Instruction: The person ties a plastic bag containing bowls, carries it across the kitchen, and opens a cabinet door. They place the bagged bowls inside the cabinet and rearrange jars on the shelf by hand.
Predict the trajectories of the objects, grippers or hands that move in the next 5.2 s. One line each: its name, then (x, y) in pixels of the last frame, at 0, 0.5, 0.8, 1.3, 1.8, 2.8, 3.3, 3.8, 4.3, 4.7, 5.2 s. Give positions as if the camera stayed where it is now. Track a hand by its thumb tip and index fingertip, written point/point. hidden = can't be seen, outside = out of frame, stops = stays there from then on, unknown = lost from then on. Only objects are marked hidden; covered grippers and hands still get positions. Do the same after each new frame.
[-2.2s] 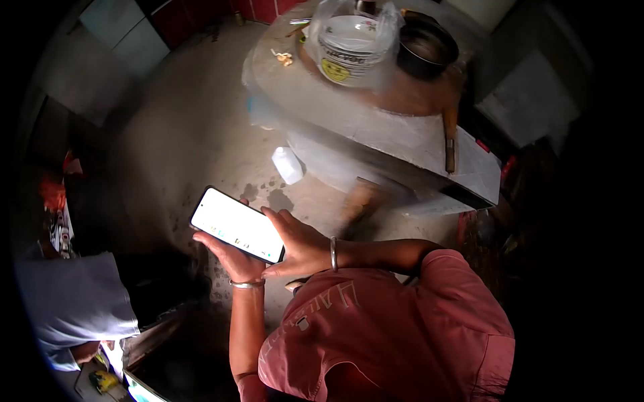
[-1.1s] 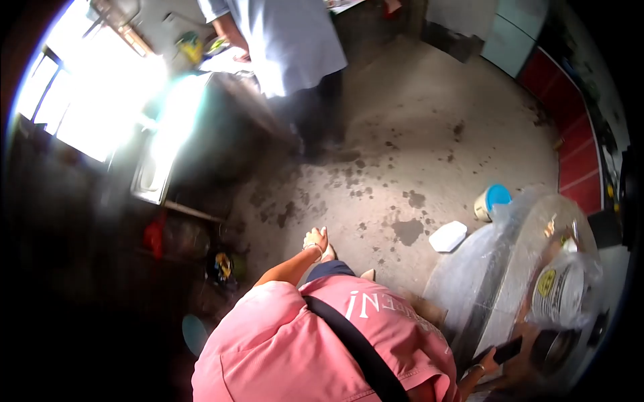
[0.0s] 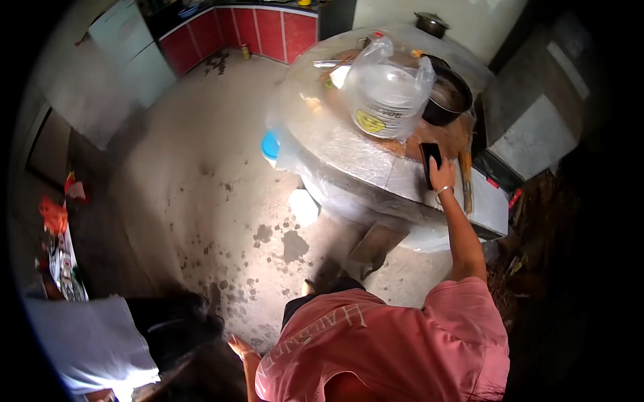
clear plastic bag of stacked bowls: (387, 98) (384, 92) (391, 85) (386, 89) (385, 89) (389, 90) (385, 96) (383, 94) (384, 94) (386, 98) (388, 92)
left hand: (237, 331)/(235, 332) (332, 80)/(321, 65) (378, 56)/(364, 42) (396, 50)/(398, 50) (396, 60)/(399, 63) (404, 64)/(406, 68) (402, 60)/(403, 69) (397, 70)/(401, 72) (388, 70)/(395, 68) (391, 71)/(391, 68) (392, 63)/(396, 59)
right hand: (431, 159)/(444, 157) (415, 74)/(432, 79) (431, 66)/(433, 67) (394, 52)/(399, 41) (405, 53)/(406, 49) (402, 48)/(400, 44) (411, 64)/(411, 67) (396, 66)/(395, 67) (412, 64)/(409, 64) (396, 72)/(390, 72) (401, 59)/(403, 58)

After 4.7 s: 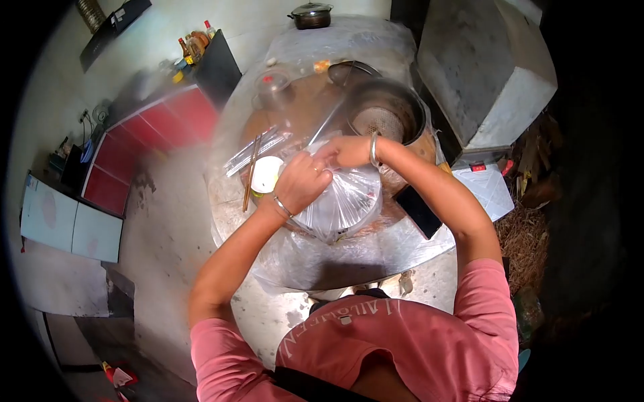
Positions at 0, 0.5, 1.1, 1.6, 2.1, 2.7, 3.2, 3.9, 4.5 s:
left hand: (322, 180)/(320, 178) (318, 172)/(320, 168) (310, 190)/(310, 188) (309, 189)/(306, 188) (322, 179)/(317, 171) (323, 179)/(319, 179) (323, 178)/(326, 175) (324, 170)/(326, 165) (320, 168)/(322, 167)
right hand: (327, 165)/(319, 169) (325, 154)/(326, 150) (352, 160)/(350, 157) (329, 170)/(333, 166) (325, 175)/(330, 172) (336, 178)/(340, 173) (339, 178)/(343, 176) (316, 166)/(322, 159) (329, 168)/(331, 165)

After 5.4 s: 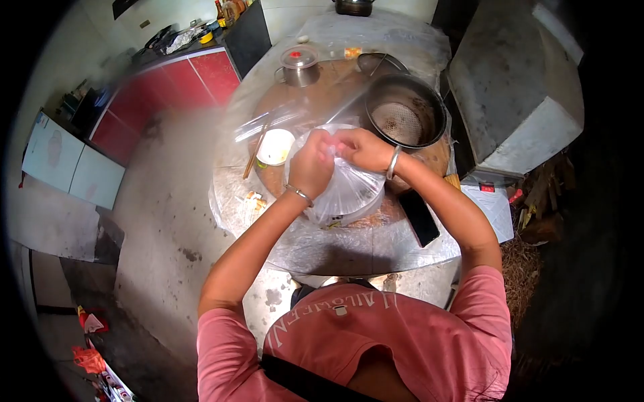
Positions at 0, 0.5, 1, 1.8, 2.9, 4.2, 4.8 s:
left hand: (325, 156)/(326, 143) (333, 157)/(342, 146) (326, 159)/(334, 148) (327, 170)/(324, 168) (299, 197)/(314, 187) (289, 196)/(308, 187) (280, 171)/(303, 168)
right hand: (340, 153)/(336, 150) (339, 150)/(333, 152) (340, 156)/(336, 155) (343, 160)/(345, 153) (318, 159)/(335, 162) (323, 162)/(336, 160) (378, 178)/(369, 174)

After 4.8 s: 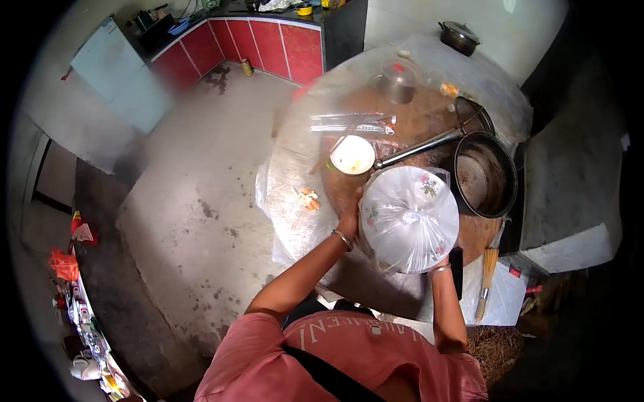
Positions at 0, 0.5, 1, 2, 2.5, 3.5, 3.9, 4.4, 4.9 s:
clear plastic bag of stacked bowls: (409, 219) (410, 219) (410, 234) (264, 252) (149, 227) (135, 101) (145, 71) (149, 54) (153, 45)
left hand: (357, 187)/(376, 191) (363, 188)/(382, 191) (359, 202)/(378, 203) (205, 225)/(224, 222) (114, 227)/(126, 221) (116, 107)/(123, 102) (130, 78)/(136, 74) (136, 62)/(141, 59) (142, 50)/(146, 49)
right hand: (437, 228)/(428, 220) (429, 227)/(422, 219) (434, 234)/(424, 225) (285, 254)/(282, 244) (164, 211)/(164, 211) (149, 88)/(145, 93) (152, 62)/(153, 65) unknown

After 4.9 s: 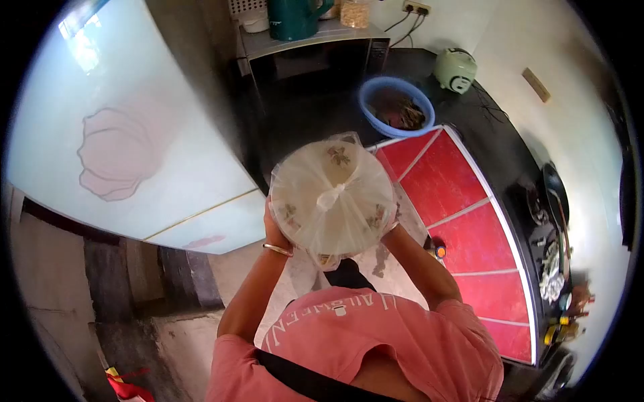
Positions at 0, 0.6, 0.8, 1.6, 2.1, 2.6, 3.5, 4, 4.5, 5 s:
clear plastic bag of stacked bowls: (331, 199) (319, 125) (318, 127) (310, 119) (317, 128) stops
red cabinet door with silver trim: (380, 161) (380, 161) (380, 161) (380, 161) (380, 161) (335, 185) (355, 184) (339, 184) stops
left hand: (272, 200)/(288, 188) (272, 132)/(287, 125) (272, 135)/(286, 129) (264, 130)/(277, 126) (291, 280)/(287, 282) (359, 383)/(360, 385) (358, 331)/(351, 331) (356, 341)/(352, 340) stops

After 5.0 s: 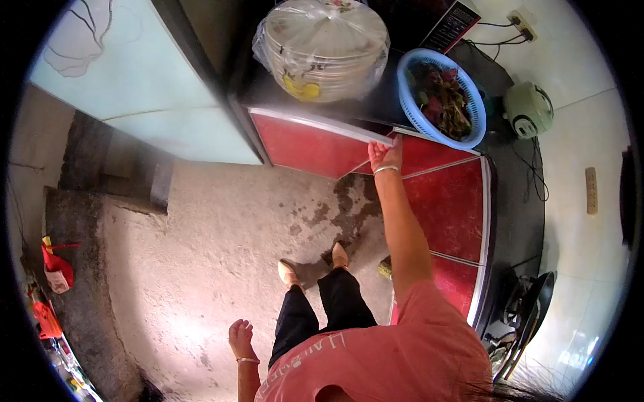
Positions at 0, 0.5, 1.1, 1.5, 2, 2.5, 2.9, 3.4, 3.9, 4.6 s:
red cabinet door with silver trim: (314, 144) (300, 172) (250, 185) (228, 184) (213, 177) stops
small yellow plastic bag: hidden hidden hidden (283, 138) (282, 134) (275, 135) (300, 134) (308, 168) (286, 194) (286, 194)
left hand: (241, 324)/(241, 319) (253, 303)/(252, 296) (245, 248)/(232, 240) (212, 245)/(198, 245) (233, 250)/(222, 242) (245, 241)/(238, 238) stops
right hand: (400, 136)/(385, 138) (355, 210)/(352, 215) (254, 253)/(246, 246) (295, 184)/(296, 179) (286, 138)/(287, 126) (284, 136)/(286, 126) (306, 132)/(307, 125) (308, 170)/(307, 161) (290, 164)/(287, 159) (275, 105)/(275, 95)

